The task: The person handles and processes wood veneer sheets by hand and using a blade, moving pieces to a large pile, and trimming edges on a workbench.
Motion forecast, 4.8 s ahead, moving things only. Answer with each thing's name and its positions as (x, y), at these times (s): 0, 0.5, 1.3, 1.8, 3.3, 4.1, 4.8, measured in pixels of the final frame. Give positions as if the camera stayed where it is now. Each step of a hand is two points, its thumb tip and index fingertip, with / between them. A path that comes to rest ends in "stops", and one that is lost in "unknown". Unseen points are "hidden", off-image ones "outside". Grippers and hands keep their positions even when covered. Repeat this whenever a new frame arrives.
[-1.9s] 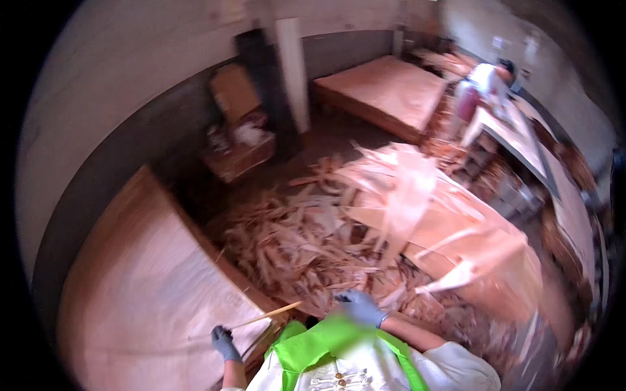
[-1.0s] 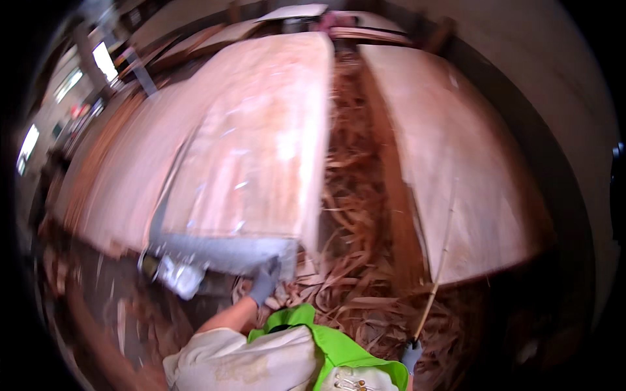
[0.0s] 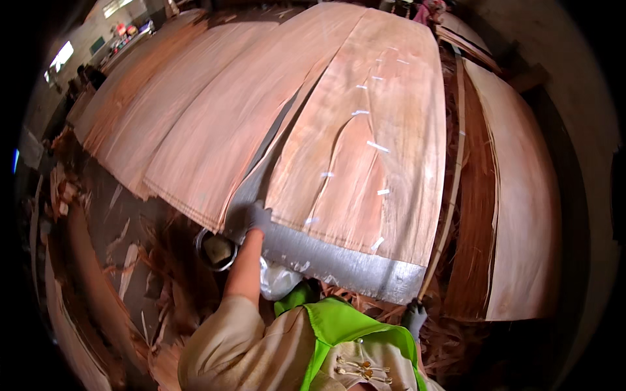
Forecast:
long bamboo stick: (458, 171) (408, 153) (374, 281) (380, 291) hidden (553, 333) hidden
taped veneer sheet: (362, 147) (391, 138) (411, 136) (411, 163) (481, 206) (517, 212) (529, 221)
small dark knife: hidden hidden hidden (412, 260) (551, 299) (572, 293) (572, 285)
left hand: (270, 209)/(264, 207) (411, 176)/(403, 169) (432, 263)/(428, 258) (368, 304)/(380, 297) (398, 301)/(399, 309) (443, 267)/(441, 263) (532, 279)/(529, 273)
right hand: (415, 300)/(411, 302) (362, 288)/(359, 288) (366, 295)/(363, 290) (410, 259)/(408, 259) (543, 299)/(539, 297) (566, 295)/(564, 295) (569, 287)/(568, 284)

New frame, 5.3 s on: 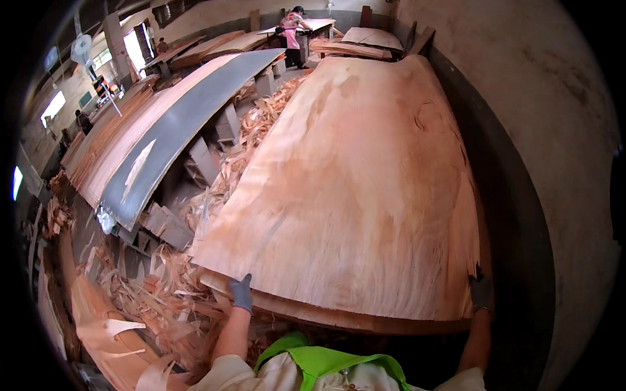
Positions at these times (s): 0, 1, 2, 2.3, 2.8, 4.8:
long bamboo stick: hidden hidden (441, 340) (450, 335) (462, 327) (415, 278)
taped veneer sheet: (357, 191) (340, 233) (338, 255) (350, 218) (358, 195) (346, 192)
small dark knife: (478, 271) (456, 299) (447, 313) (448, 332) hidden hidden
left hand: (251, 275)/(240, 273) (222, 279)/(222, 280) (193, 287)/(193, 292) (265, 299)/(253, 282) (299, 308)/(299, 292) (300, 299)/(298, 286)
right hand: (472, 275)/(475, 273) (451, 300)/(456, 293) (444, 318)/(451, 316) (446, 331)/(459, 325) (459, 373)/(466, 374) (383, 389)/(386, 388)

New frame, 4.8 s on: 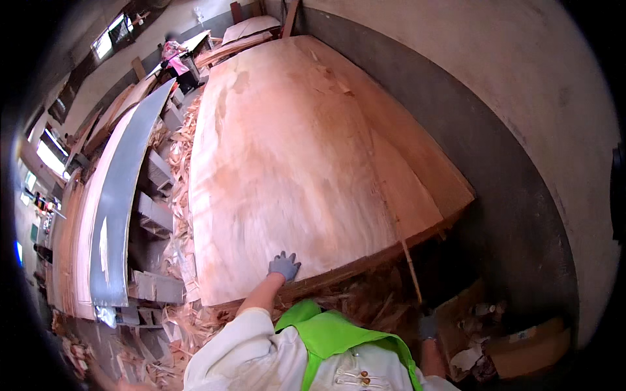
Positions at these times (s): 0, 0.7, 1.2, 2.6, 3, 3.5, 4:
long bamboo stick: (387, 203) (390, 209) (403, 225) (375, 224) (293, 259) (289, 242) (231, 214)
left hand: (298, 268)/(291, 259) (357, 253)/(358, 248) (428, 278)/(429, 280) (373, 197)/(376, 191) (304, 247)/(308, 241) (306, 247)/(308, 238) (252, 236)/(263, 224)
right hand: (416, 313)/(420, 312) (424, 362)/(426, 361) outside/(436, 389) outside (488, 383)/(493, 375) (514, 355)/(519, 355) outside

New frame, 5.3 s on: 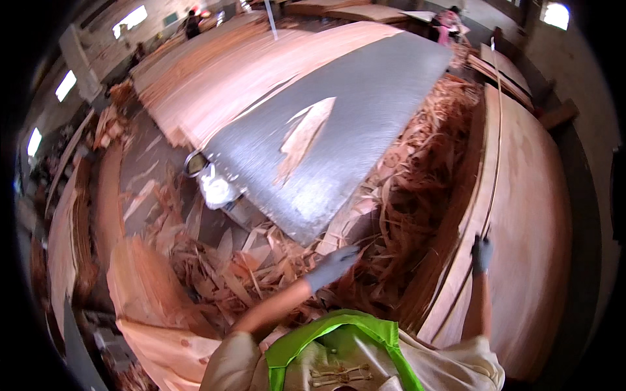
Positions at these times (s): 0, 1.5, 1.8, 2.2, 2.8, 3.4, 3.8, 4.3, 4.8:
long bamboo stick: (497, 161) (194, 109) (199, 99) (204, 100) (216, 85) (223, 70) (247, 27) (214, 76) (187, 134)
split veneer sheet: (264, 83) (264, 83) (264, 83) (264, 83) (235, 91) (218, 77) (233, 65) (218, 74) (218, 92)
small dark knife: hidden (373, 172) (248, 143) (237, 136) (228, 127) (203, 83) (199, 83) (192, 103) (212, 115)
jagged veneer scrap: (305, 135) (327, 172) (282, 187) hidden hidden hidden hidden hidden hidden
left hand: (354, 257)/(356, 247) (154, 198)/(153, 193) (161, 155)/(164, 154) (164, 148)/(168, 146) (170, 141)/(174, 141) (177, 123)/(180, 123) (190, 129)/(191, 128) (188, 136)/(186, 138) (183, 136)/(182, 140)
right hand: (477, 235)/(476, 242) (365, 179)/(374, 182) (242, 146)/(243, 147) (230, 138)/(231, 142) (221, 129)/(226, 133) (195, 87)/(207, 81) (195, 88)/(200, 88) (188, 106)/(193, 104) (209, 115)/(209, 121)

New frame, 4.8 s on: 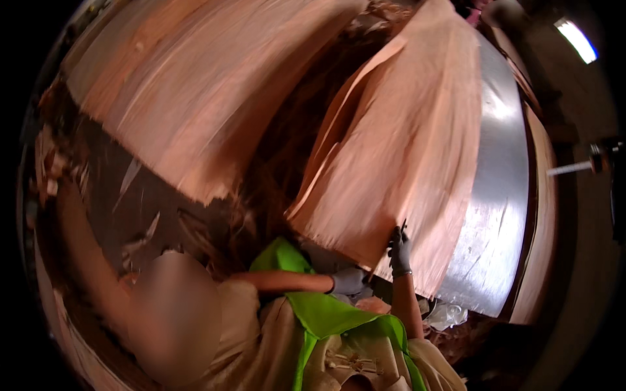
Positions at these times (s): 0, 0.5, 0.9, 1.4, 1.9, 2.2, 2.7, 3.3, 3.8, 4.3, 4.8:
split veneer sheet: (377, 156) (351, 141) (349, 159) (349, 159) (345, 119) (359, 98) (382, 83) (381, 4) (385, 39) (497, 168) (483, 189)
small dark knife: (403, 228) (409, 247) (411, 255) (410, 257) (401, 252) (398, 240) (417, 221) (461, 239) (505, 259) (525, 292) (528, 288)
left hand: (369, 287)/(362, 289) (295, 180)/(294, 179) (292, 207)/(293, 216) (279, 198)/(285, 203) (272, 144)/(273, 144) (272, 106)/(275, 108) (340, 45)/(341, 55) outside (498, 186)/(522, 154) (467, 236)/(458, 239) (414, 262)/(403, 277)
right hand: (397, 229)/(390, 234) (399, 245)/(399, 247) (401, 250)/(403, 256) (401, 252)/(403, 256) (393, 247)/(394, 253) (393, 238)/(394, 239) (402, 224)/(402, 227) (434, 224)/(433, 214) (490, 254)/(483, 261) (516, 290)/(509, 291) (519, 286)/(515, 287)

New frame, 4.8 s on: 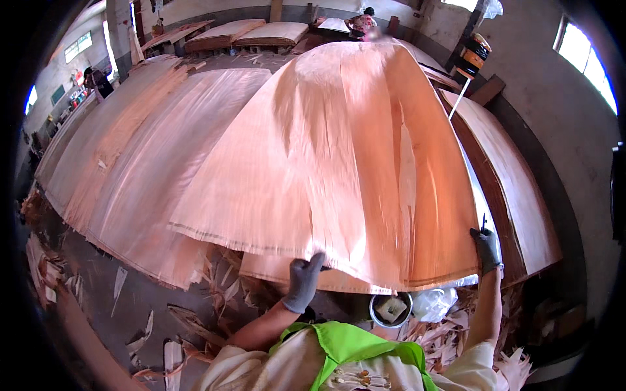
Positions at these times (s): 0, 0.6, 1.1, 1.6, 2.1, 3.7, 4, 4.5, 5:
long bamboo stick: hidden hidden hidden hidden hidden (481, 279) (502, 280) (476, 206) (469, 228)
split veneer sheet: (342, 171) (354, 176) (362, 181) (367, 175) (368, 194) (400, 176) (414, 186) (411, 206) (411, 206)
small dark knife: (483, 224) (477, 223) (474, 271) (481, 243) (485, 250) hidden hidden hidden hidden
left hand: (322, 254)/(320, 271) (313, 271)/(311, 268) (233, 260)/(232, 260) (265, 244)/(260, 244) (267, 252)/(271, 256) (366, 269)/(361, 250) (365, 270)/(360, 251) (362, 269)/(358, 249) (366, 268)/(364, 249)
right hand: (472, 229)/(470, 233) (469, 227)/(468, 233) (469, 273)/(468, 279) (476, 246)/(476, 255) (481, 249)/(481, 256) (476, 296)/(477, 295) (496, 310)/(497, 312) (464, 301)/(464, 301) (455, 291)/(454, 287)

